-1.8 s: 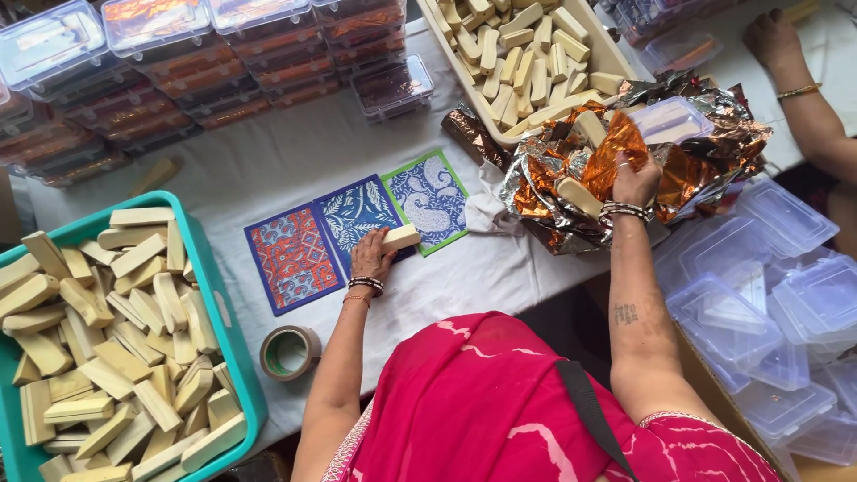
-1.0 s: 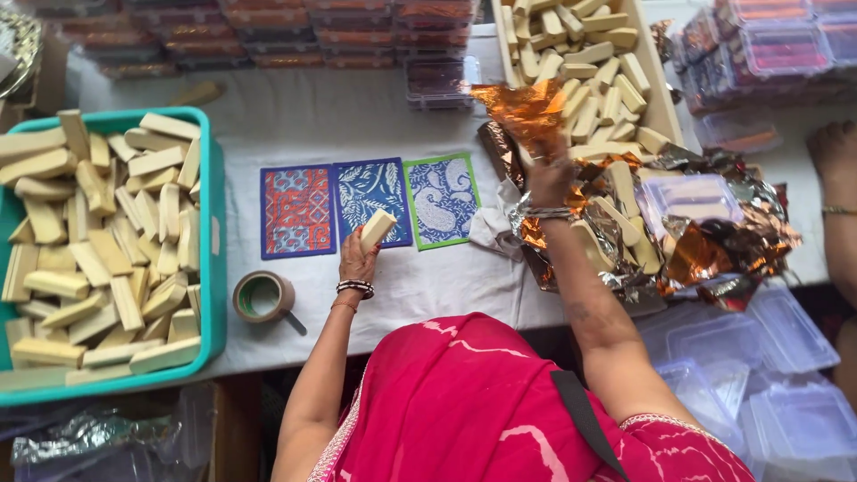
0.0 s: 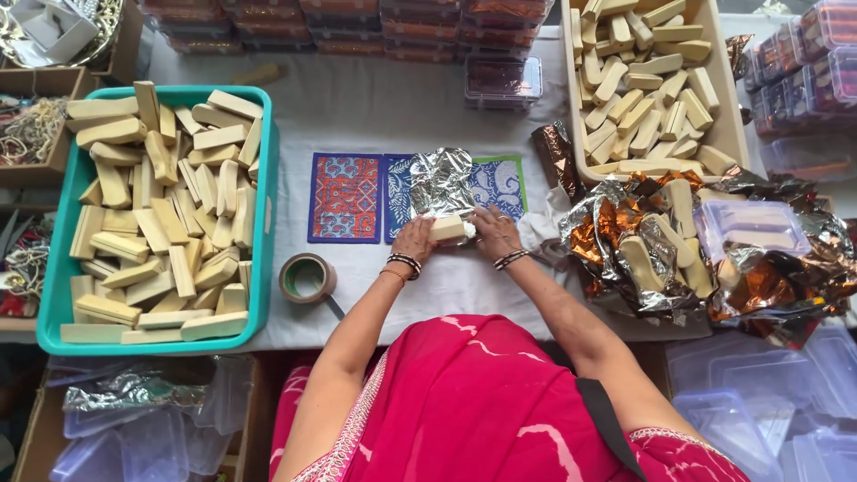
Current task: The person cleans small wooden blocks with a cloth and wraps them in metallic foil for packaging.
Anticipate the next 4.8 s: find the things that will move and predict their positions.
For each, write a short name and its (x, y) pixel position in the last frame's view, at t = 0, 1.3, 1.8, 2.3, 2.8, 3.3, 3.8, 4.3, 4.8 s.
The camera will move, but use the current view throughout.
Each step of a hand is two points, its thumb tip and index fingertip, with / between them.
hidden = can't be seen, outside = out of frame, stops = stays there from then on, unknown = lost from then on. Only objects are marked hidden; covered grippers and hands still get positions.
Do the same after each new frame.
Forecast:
small pale wooden block: (447, 229) hidden (431, 228) (431, 226) (432, 225) (436, 220) (436, 206) hidden hidden
left hand: (436, 239)/(432, 215) (425, 242)/(428, 221) (426, 250)/(421, 213) (419, 240)/(421, 226) (421, 240)/(423, 233) (420, 221)/(419, 218) (421, 206)/(419, 202) (433, 227)/(439, 200) (433, 218)/(439, 198)
right hand: (477, 240)/(469, 216) (430, 240)/(426, 211) (447, 240)/(439, 215) (447, 237)/(438, 215) (444, 235)/(438, 216) (444, 235)/(441, 212) (450, 217)/(448, 206) (449, 211)/(449, 203) (458, 201)/(460, 191)

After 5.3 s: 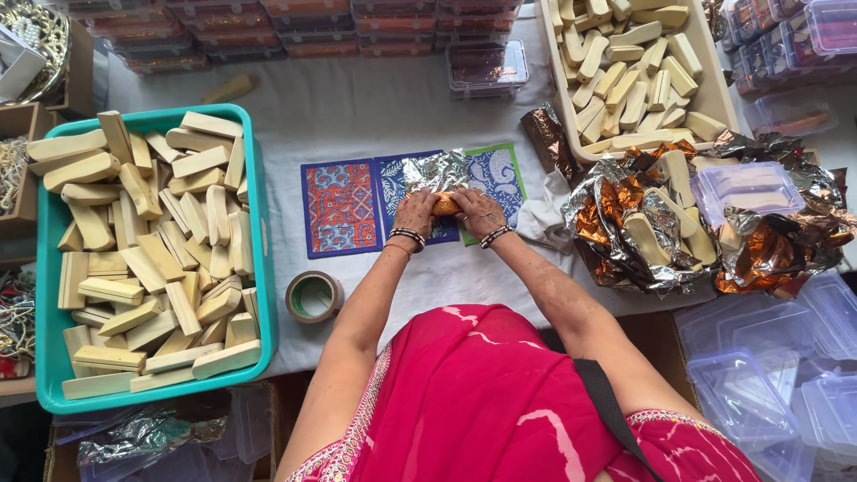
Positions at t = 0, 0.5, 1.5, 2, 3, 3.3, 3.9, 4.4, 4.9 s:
orange and silver foil sheet: (437, 181) (441, 192) (446, 189) (444, 192) (446, 202) (446, 196) (444, 199) (445, 211) (445, 197)
left hand: (434, 216)/(437, 198) (436, 214)/(435, 204) (438, 207)/(433, 196) (434, 221)/(435, 193) (429, 203)/(431, 193) (429, 193)/(432, 187) (430, 191)/(431, 187) (424, 212)/(416, 199) (441, 207)/(441, 197)
right hand: (458, 217)/(452, 194) (459, 213)/(452, 201) (456, 203)/(454, 189) (457, 216)/(454, 188) (463, 201)/(456, 193) (461, 186)/(463, 184) (455, 215)/(457, 184) (460, 225)/(459, 227) (465, 211)/(453, 210)

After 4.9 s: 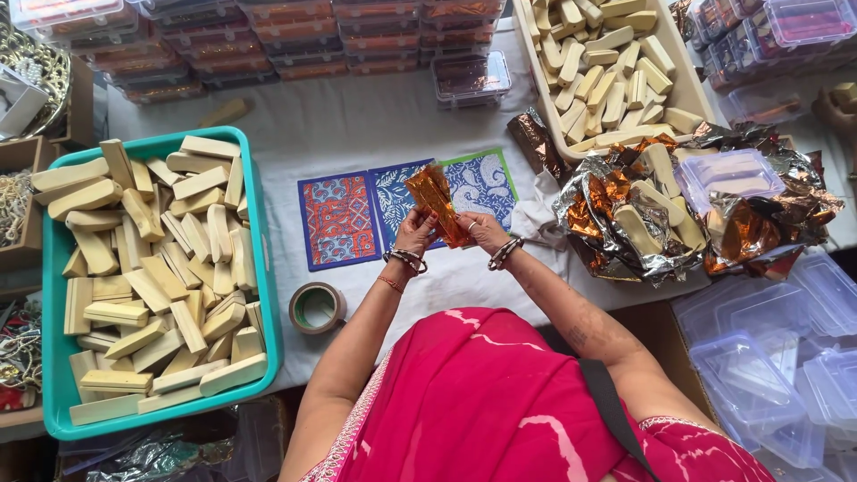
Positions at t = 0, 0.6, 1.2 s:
orange and silver foil sheet: (438, 205) (427, 210) (432, 238)
left hand: (435, 214)/(434, 205) (443, 210)/(427, 205) (407, 200)/(397, 192)
right hand: (459, 216)/(446, 217) (441, 241)/(446, 205) (452, 248)/(443, 234)

